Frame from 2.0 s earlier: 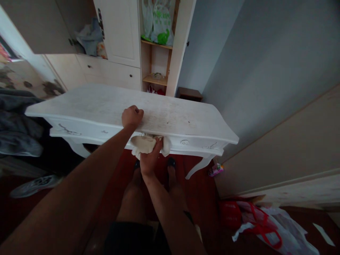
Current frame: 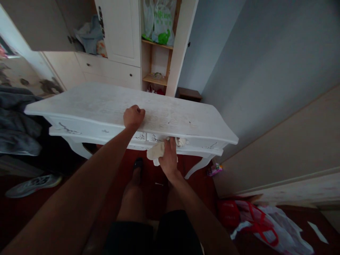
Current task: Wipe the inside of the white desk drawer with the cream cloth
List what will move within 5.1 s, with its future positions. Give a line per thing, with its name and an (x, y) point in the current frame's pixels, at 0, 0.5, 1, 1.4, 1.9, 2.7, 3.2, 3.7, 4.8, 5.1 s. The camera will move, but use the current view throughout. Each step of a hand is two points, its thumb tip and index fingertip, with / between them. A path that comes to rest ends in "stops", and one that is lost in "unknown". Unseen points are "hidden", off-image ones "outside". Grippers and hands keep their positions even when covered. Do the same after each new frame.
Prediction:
cream cloth: (159, 151) (170, 153) (189, 158) (195, 153) (192, 106) (189, 115) stops
right hand: (164, 156)/(163, 141) (174, 155)/(173, 145) (195, 157)/(199, 148) (201, 152)/(207, 144) (200, 105)/(210, 92) (211, 111)/(211, 109) (222, 118)/(222, 127) (220, 123)/(220, 120) (220, 124)/(219, 122) (220, 124)/(219, 123)

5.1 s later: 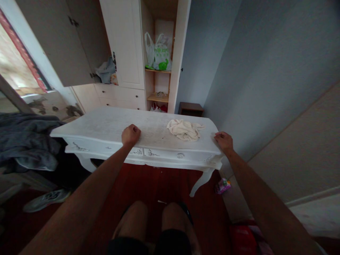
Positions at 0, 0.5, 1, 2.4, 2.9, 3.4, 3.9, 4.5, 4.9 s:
white desk drawer: (180, 156) (180, 156) (180, 156) (180, 156) (182, 162) (183, 174) (184, 184) stops
left hand: (137, 130)/(137, 131) (137, 130)/(137, 130) (137, 133)/(134, 135) (179, 155)/(181, 157) (180, 166)/(183, 169) (181, 190)/(186, 194) (180, 212)/(187, 218) (178, 212)/(185, 221) (179, 211)/(184, 222)

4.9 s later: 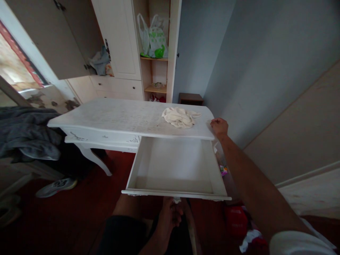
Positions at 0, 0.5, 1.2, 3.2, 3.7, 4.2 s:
cream cloth: (178, 118) (178, 118) (182, 118) (173, 164) (172, 163) (174, 162)

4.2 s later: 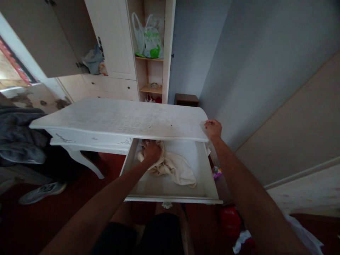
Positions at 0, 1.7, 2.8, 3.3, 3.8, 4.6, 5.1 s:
cream cloth: (168, 164) (181, 177) (149, 168) (152, 154) (145, 182) (195, 180) (167, 162)
left hand: (156, 146)/(151, 140) (194, 186)/(199, 179) (144, 168)/(153, 156) (150, 156)/(155, 153) (143, 183)/(155, 179) (195, 174)/(201, 170) (168, 152)/(169, 150)

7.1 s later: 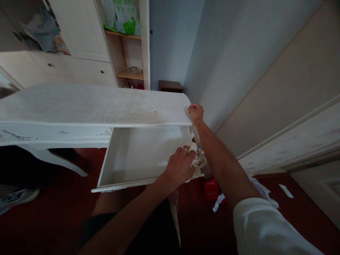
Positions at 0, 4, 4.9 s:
cream cloth: (194, 161) (133, 162) (132, 155)
left hand: (192, 166)/(193, 159) (136, 168)/(146, 170) (133, 146)/(142, 136)

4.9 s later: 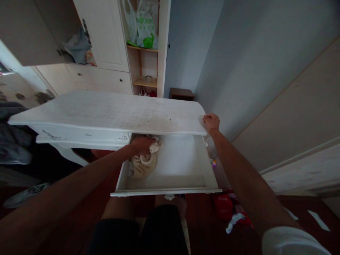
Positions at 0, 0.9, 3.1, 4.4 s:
cream cloth: (144, 159) (162, 102) (156, 115) (156, 115)
white desk drawer: (167, 166) (167, 166) (170, 161) (169, 159)
left hand: (147, 151)/(156, 142) (163, 103)/(164, 91) (165, 197)/(170, 203) (172, 182)/(178, 191)

